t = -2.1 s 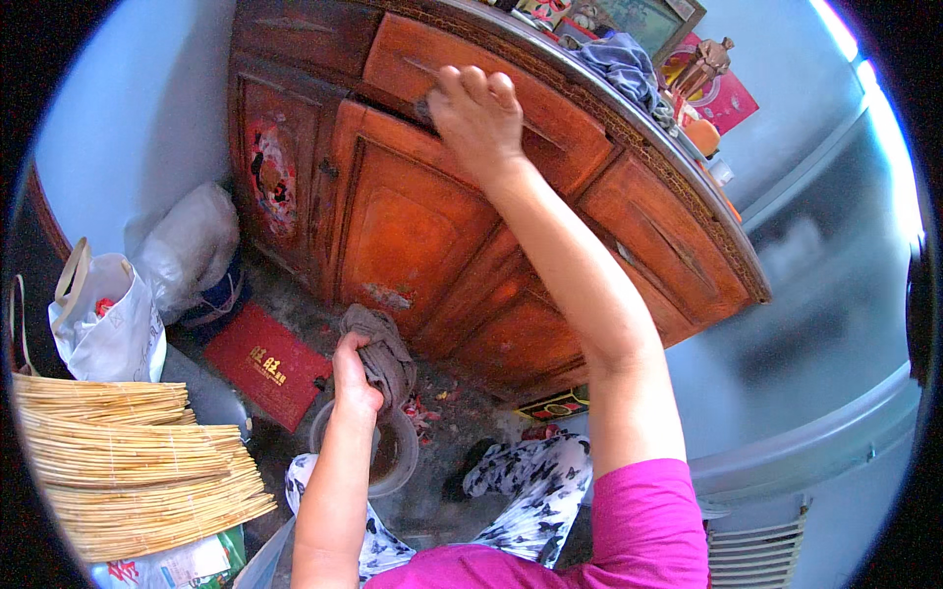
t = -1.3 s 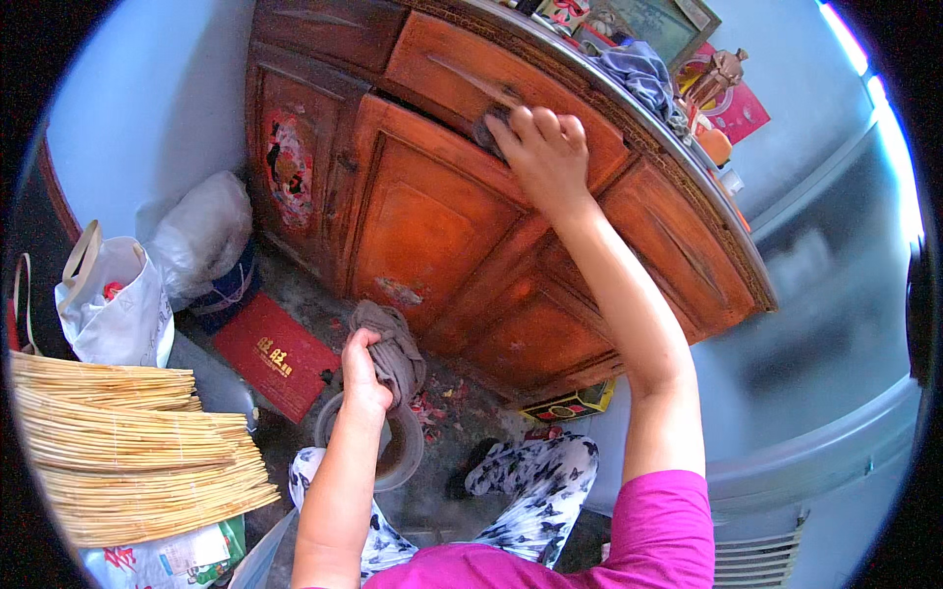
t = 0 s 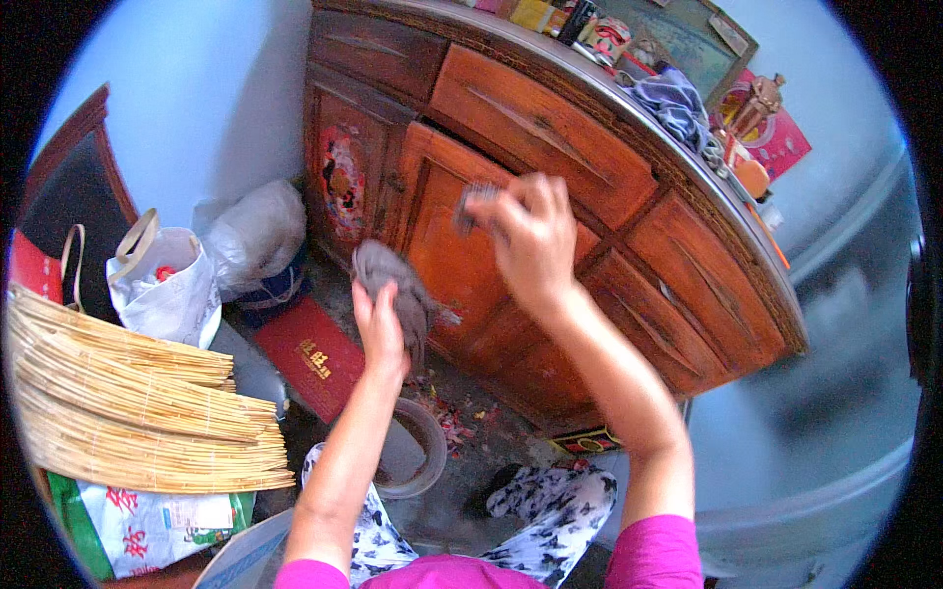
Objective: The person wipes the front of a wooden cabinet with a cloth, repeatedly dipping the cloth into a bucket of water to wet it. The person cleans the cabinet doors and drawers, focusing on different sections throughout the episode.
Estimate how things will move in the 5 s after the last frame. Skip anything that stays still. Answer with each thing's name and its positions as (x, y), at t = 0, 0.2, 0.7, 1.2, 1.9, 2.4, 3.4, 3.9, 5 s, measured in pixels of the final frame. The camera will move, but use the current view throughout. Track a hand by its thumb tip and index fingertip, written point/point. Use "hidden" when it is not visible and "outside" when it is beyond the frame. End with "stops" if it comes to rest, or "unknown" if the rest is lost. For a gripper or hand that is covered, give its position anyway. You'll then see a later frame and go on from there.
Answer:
grey-brown cleaning cloth: (395, 294) (417, 115) (509, 99) (507, 143) (618, 214) (428, 91) (438, 71) (462, 174) (370, 70)
steel wool scrubber: (474, 206) (474, 333) (505, 387) (475, 384) (485, 391) (506, 394) (489, 400) (495, 397) (481, 398)
left hand: (391, 279)/(375, 255) (415, 89)/(412, 80) (515, 129)/(506, 114) (499, 68)/(484, 86) (612, 244)/(627, 225) (390, 43)/(389, 40) (445, 62)/(441, 36) (469, 141)/(470, 113) (438, 61)/(423, 58)
right hand: (500, 214)/(484, 205) (474, 331)/(475, 322) (494, 383)/(493, 379) (473, 379)/(472, 375) (481, 387)/(479, 381) (476, 396)/(474, 393) (474, 397)/(472, 394) (483, 390)/(481, 388) (478, 390)/(476, 387)

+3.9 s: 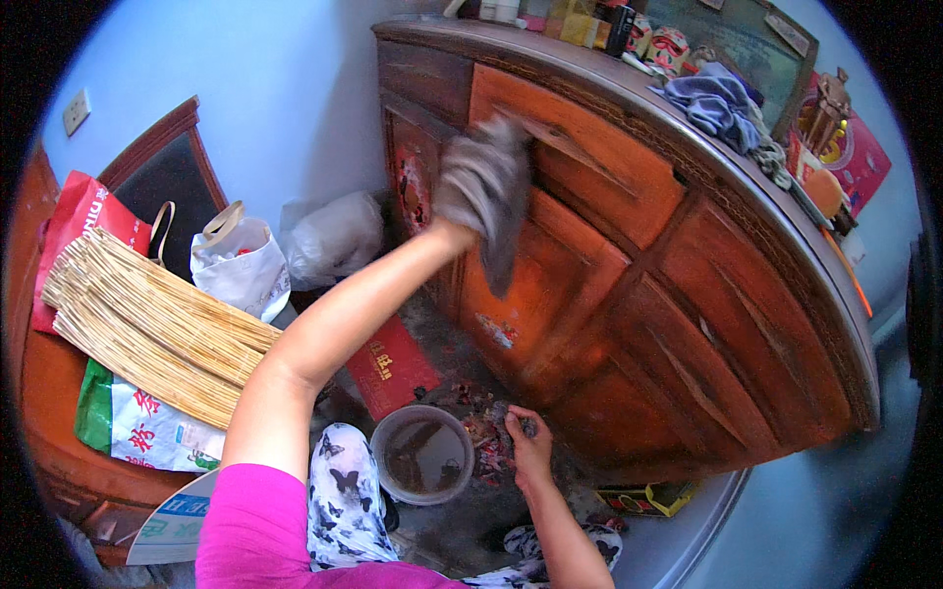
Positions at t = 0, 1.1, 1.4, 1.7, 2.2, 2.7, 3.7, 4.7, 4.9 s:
grey-brown cleaning cloth: (486, 188) (411, 94) (517, 168) (570, 206) (438, 137) (528, 216) (498, 166) (586, 234) (551, 159)
left hand: (492, 157)/(491, 129) (473, 83)/(462, 81) (562, 145)/(559, 138) (615, 204)/(609, 175) (479, 116)/(463, 108) (537, 188)/(528, 165) (505, 149)/(470, 132) (613, 227)/(614, 199) (603, 161)/(599, 140)

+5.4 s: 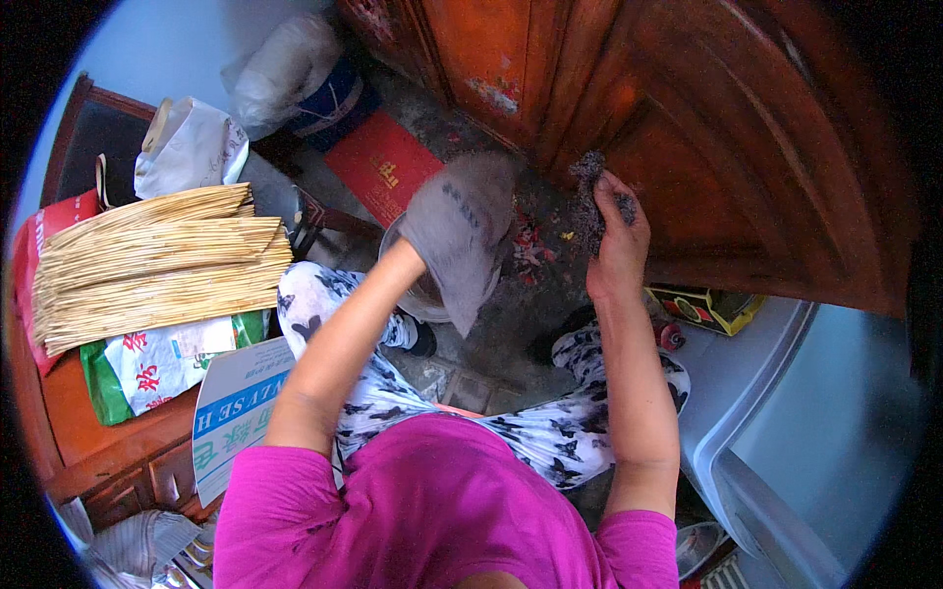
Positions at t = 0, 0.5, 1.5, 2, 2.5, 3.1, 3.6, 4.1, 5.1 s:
grey-brown cleaning cloth: (460, 228) (443, 270) (446, 261) (484, 276) (510, 291) (520, 281) (521, 289) (512, 286) (514, 297)
steel wool scrubber: (597, 199) (543, 218) hidden hidden hidden hidden hidden hidden hidden
round translucent plastic bucket: (420, 280) (420, 280) (436, 261) (483, 279) (514, 284) stops
left hand: (493, 210)/(500, 172) (462, 263)/(444, 244) (443, 267)/(444, 272) (503, 287)/(498, 284) (513, 316)/(509, 306) (503, 261)/(512, 264) (507, 285)/(503, 290) (500, 273)/(520, 280) (500, 268)/(523, 278)
right hand: (599, 181)/(596, 174) (538, 231)/(544, 220) (491, 289)/(503, 279) (540, 299)/(548, 288) (577, 298)/(587, 263) (521, 309)/(537, 287) (514, 295)/(531, 279) (497, 281)/(506, 284) (514, 288)/(526, 283)

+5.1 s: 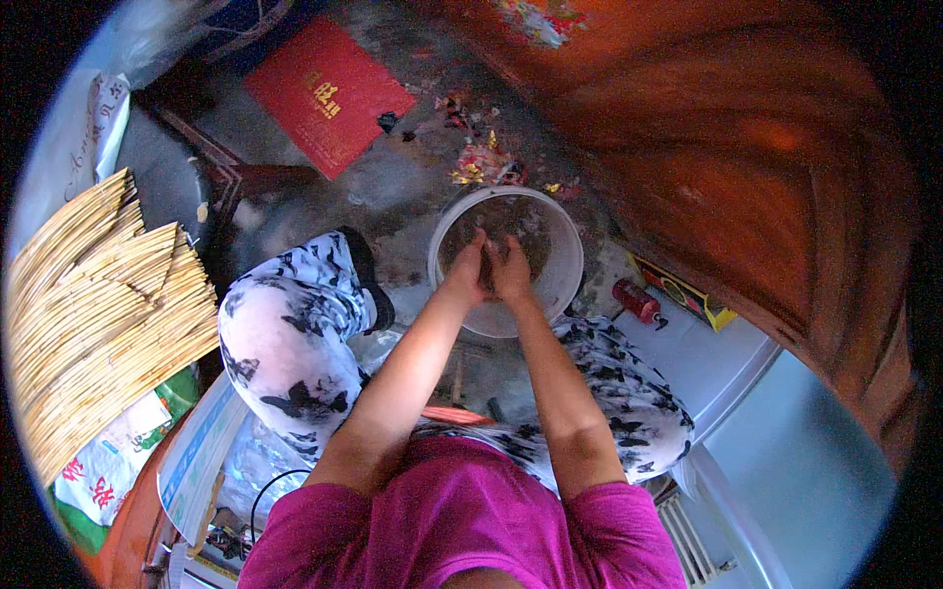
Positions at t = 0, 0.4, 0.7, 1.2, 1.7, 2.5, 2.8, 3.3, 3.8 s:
grey-brown cleaning cloth: (491, 258) (483, 259) (501, 264) (488, 261) (485, 252) (472, 234) (457, 248) (507, 264) (521, 260)
left hand: (481, 226)/(505, 237) (471, 232)/(490, 233) (483, 244)/(484, 237) (476, 232)/(482, 231) (469, 223)/(482, 230) (475, 277)/(480, 246) (468, 257)/(465, 249) (525, 294)/(516, 294) (533, 290)/(516, 269)
right hand: (491, 246)/(503, 238) (490, 252)/(486, 260) (523, 226)/(529, 225) (495, 257)/(503, 240) (513, 231)/(509, 220) (466, 218)/(483, 207) (482, 217)/(487, 201) (519, 240)/(512, 224) (524, 235)/(538, 229)

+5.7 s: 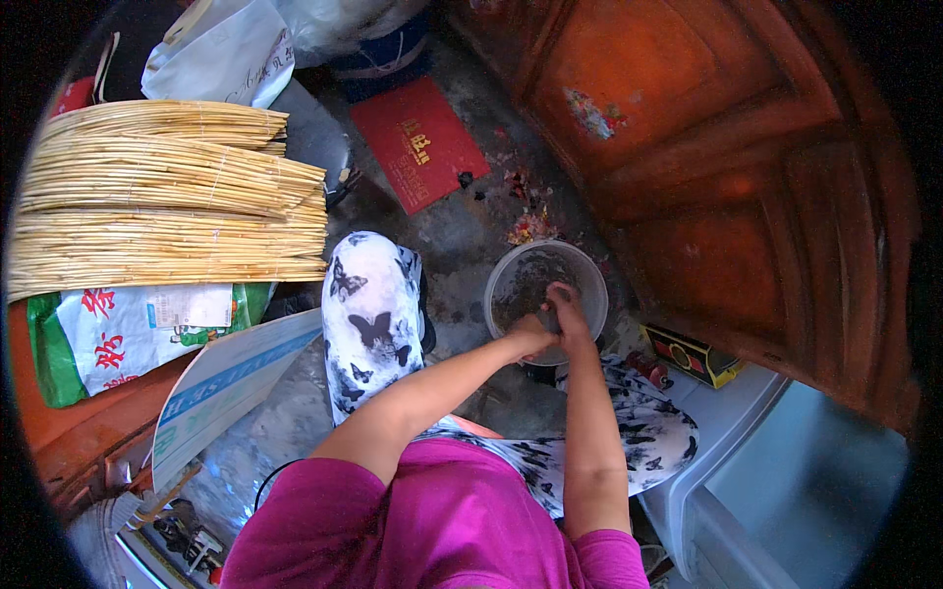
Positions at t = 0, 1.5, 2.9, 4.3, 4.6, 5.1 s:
grey-brown cleaning cloth: (547, 317) (572, 322) (576, 326) (668, 302) (659, 295) (724, 316)
left hand: (563, 341)/(545, 345) (571, 347)/(562, 329) (567, 358)/(570, 304) (635, 336)/(651, 283) (624, 273)/(644, 237) (615, 235)/(631, 251)
right hand: (548, 286)/(550, 288) (599, 268)/(588, 290) (595, 291)/(578, 298) (722, 310)/(743, 309) (715, 316)/(724, 294) (768, 271)/(778, 246)

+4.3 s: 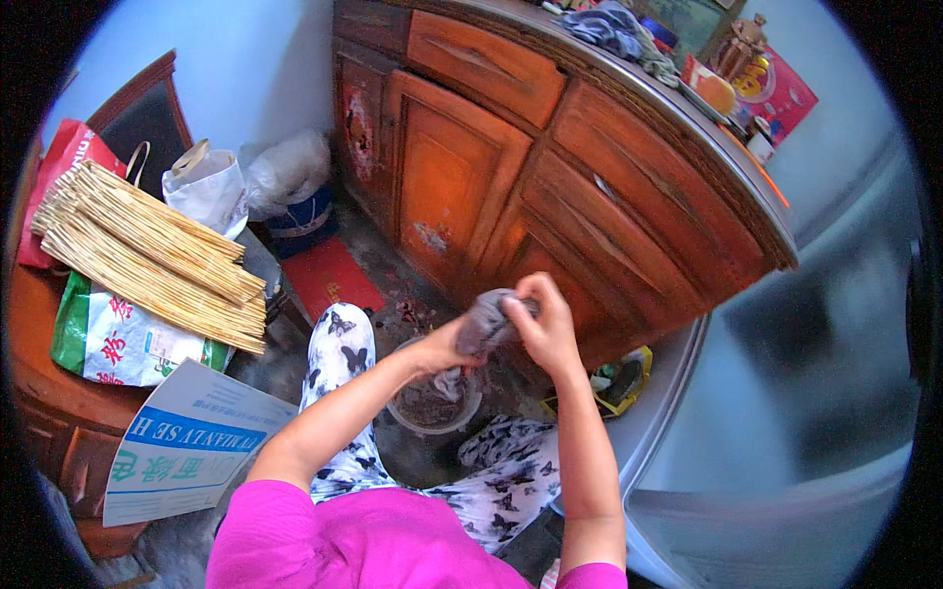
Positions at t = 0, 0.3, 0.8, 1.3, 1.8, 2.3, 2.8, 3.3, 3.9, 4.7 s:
grey-brown cleaning cloth: (486, 324) (488, 330) (496, 297) (441, 266) (412, 48) (581, 117) (453, 28) (493, 71) (546, 83) (555, 84)
left hand: (482, 363)/(488, 331) (459, 323)/(472, 301) (446, 301)/(474, 320) (441, 272)/(462, 269) (413, 32)/(417, 34) (566, 142)/(572, 102) (471, 40)/(435, 25) (485, 73)/(477, 41) (546, 111)/(529, 72) (546, 115)/(539, 85)
right hand: (507, 302)/(524, 297) (533, 326)/(532, 309) (509, 259)/(508, 244) (596, 254)/(595, 241) (782, 209)/(785, 211) (782, 217)/(781, 218) (770, 218)/(771, 223) (770, 213)/(773, 219) (771, 213)/(773, 219) (785, 220)/(785, 224)

